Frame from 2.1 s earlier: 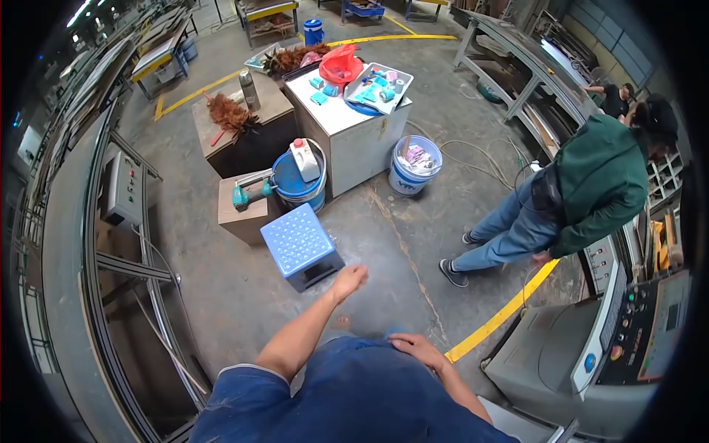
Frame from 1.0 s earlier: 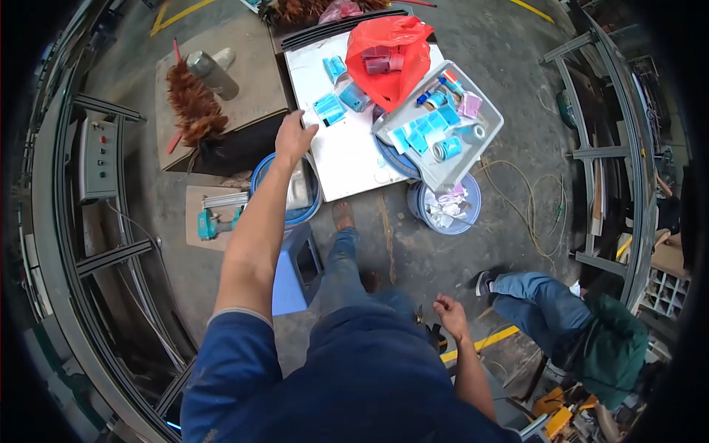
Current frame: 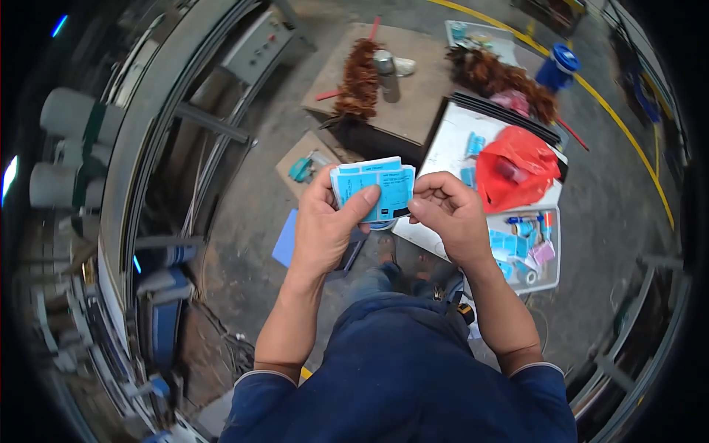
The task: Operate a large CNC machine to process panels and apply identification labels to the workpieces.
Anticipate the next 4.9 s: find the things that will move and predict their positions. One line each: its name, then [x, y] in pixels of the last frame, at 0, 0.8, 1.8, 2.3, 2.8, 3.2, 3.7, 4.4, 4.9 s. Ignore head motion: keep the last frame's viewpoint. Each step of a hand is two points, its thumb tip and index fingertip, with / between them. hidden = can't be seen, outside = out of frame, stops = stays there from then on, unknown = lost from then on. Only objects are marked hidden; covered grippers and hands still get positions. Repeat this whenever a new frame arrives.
strip of blue labels: [374, 190] [355, 364] [259, 377] [259, 377] [242, 377] [228, 379] [186, 390] [129, 407] [130, 382]
left hand: [379, 185]/[370, 175] [340, 225]/[331, 201] [284, 237]/[299, 211] [277, 248]/[292, 219] [251, 245]/[279, 224] [260, 245]/[275, 226] [257, 243]/[269, 212] [286, 254]/[260, 223] [222, 244]/[238, 232]
right hand: [416, 204]/[414, 188] [393, 215]/[384, 197] [365, 220]/[355, 209] [361, 232]/[351, 221] [354, 227]/[346, 215] [347, 232]/[342, 217] [329, 242]/[332, 221] [294, 273]/[290, 217] [327, 218]/[319, 204]

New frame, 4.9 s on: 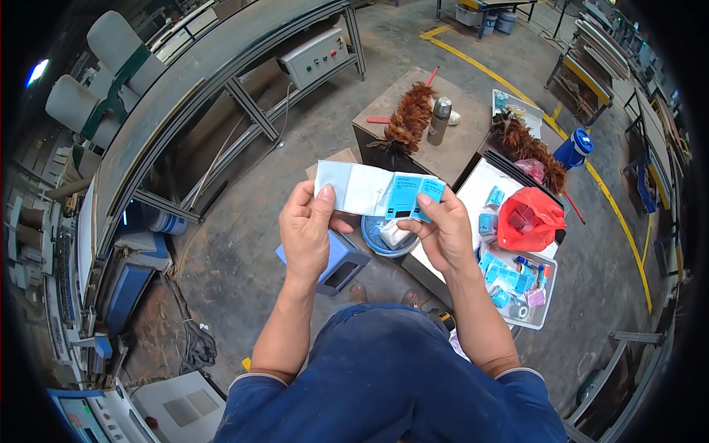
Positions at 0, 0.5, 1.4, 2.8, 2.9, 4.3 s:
strip of blue labels: [377, 192] [350, 185] [304, 187] [362, 206] [393, 197] [408, 191]
left hand: [325, 184]/[337, 182] [316, 182]/[316, 176] [212, 135]/[216, 135] [268, 239]/[269, 240] [305, 252]/[304, 249] [315, 255]/[317, 248]
right hand: [425, 193]/[415, 183] [388, 213]/[405, 168] [408, 233]/[380, 201] [486, 167]/[488, 159] [499, 136]/[499, 128] [514, 125]/[517, 124]

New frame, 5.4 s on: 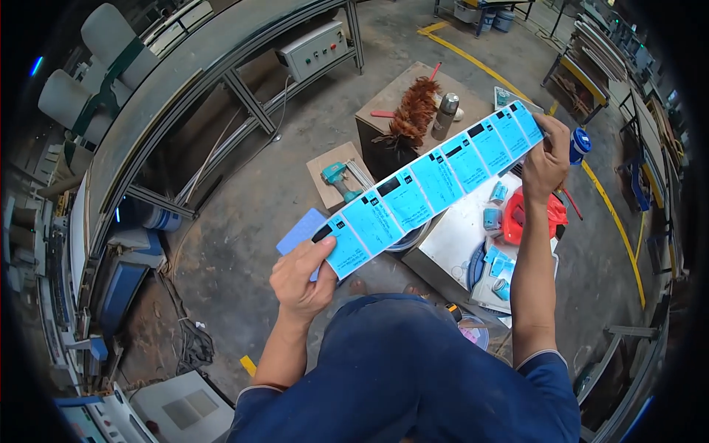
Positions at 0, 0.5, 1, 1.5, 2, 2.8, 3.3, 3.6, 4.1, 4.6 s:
strip of blue labels: [434, 181] [435, 164] [443, 165] [445, 149] [388, 182] [374, 218] [380, 221] [384, 207] [392, 203] [397, 208]
left hand: [322, 252]/[329, 236] [333, 269]/[331, 237] [371, 282]/[366, 252] [356, 274]/[352, 247] [352, 172]/[379, 178] [372, 251]/[384, 207] [367, 267]/[384, 241] [358, 255]/[372, 236] [394, 191]/[387, 202] [390, 192]/[395, 191]
right hand: [536, 131]/[535, 116] [540, 85]/[536, 72] [515, 34]/[514, 30] [521, 46]/[516, 33] [397, 207]/[387, 198] [396, 185]/[387, 159] [396, 181]/[389, 159] [422, 158]/[416, 165] [438, 159]/[431, 171] [460, 169]/[428, 171]

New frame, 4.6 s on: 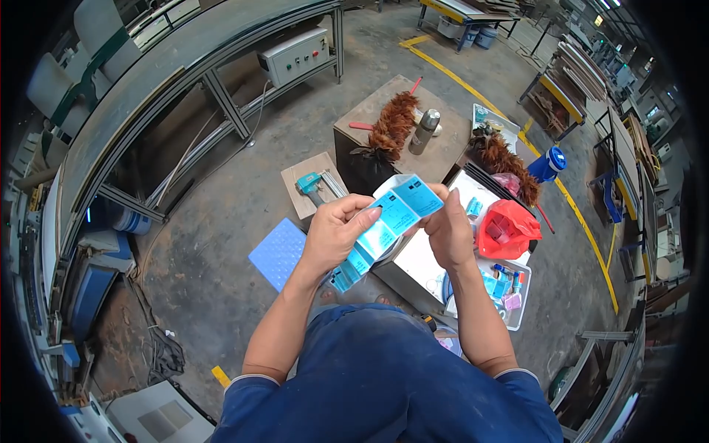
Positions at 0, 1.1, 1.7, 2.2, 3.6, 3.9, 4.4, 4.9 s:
strip of blue labels: [383, 227] [369, 230] [373, 229] [376, 234] [348, 212] [348, 212] [364, 191] [357, 195]
left hand: [378, 211]/[381, 209] [359, 219]/[361, 210] [360, 222]/[362, 219] [368, 219]/[371, 211] [340, 202]/[355, 199] [342, 204]/[355, 201] [365, 223]/[370, 203] [366, 219]/[366, 198]
right hand: [448, 190]/[416, 191] [423, 213]/[398, 180] [423, 189]/[421, 182] [393, 205]/[386, 155] [377, 201]/[370, 195] [378, 201]/[372, 195] [390, 171]/[384, 170] [384, 171]/[378, 168]

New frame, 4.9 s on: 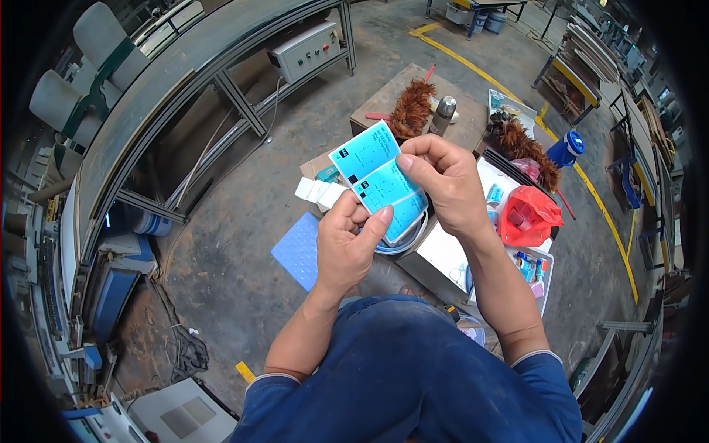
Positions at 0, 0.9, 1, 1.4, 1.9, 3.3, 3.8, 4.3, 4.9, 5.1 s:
strip of blue labels: [377, 184] [408, 157] [411, 155] [407, 162] [337, 188] [170, 285] [160, 355] [144, 374] [140, 381] [132, 381]
left hand: [387, 208]/[386, 186] [402, 240]/[408, 222] [396, 242]/[402, 227] [374, 249]/[378, 236] [314, 191]/[312, 165] [165, 304]/[146, 309] [160, 371]/[149, 373] [191, 402]/[190, 393] [162, 406]/[166, 402] [154, 405]/[160, 404]
right hand: [402, 159]/[396, 156] [409, 132]/[400, 124] [416, 124]/[407, 115] [422, 135]/[413, 121] [361, 216]/[350, 209] [188, 268]/[196, 269] [164, 342]/[171, 340] [109, 350]/[109, 349] [109, 347]/[109, 347] [103, 352]/[102, 352]

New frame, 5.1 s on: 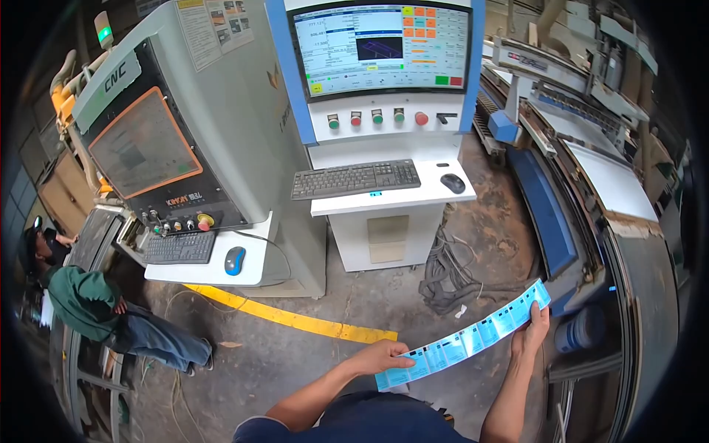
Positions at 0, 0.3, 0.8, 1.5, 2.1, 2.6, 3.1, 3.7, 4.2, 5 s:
strip of blue labels: [468, 341] [445, 290] [383, 248] [362, 246] [362, 243] [367, 242] [362, 241] [363, 246] [361, 247] [364, 242]
left hand: [412, 363]/[408, 365] [398, 308]/[389, 316] [376, 230]/[368, 236] [359, 224]/[346, 212] stops
right hand: [535, 302]/[535, 296] [498, 277]/[496, 279] [454, 190]/[463, 171] [447, 193]/[447, 180] stops

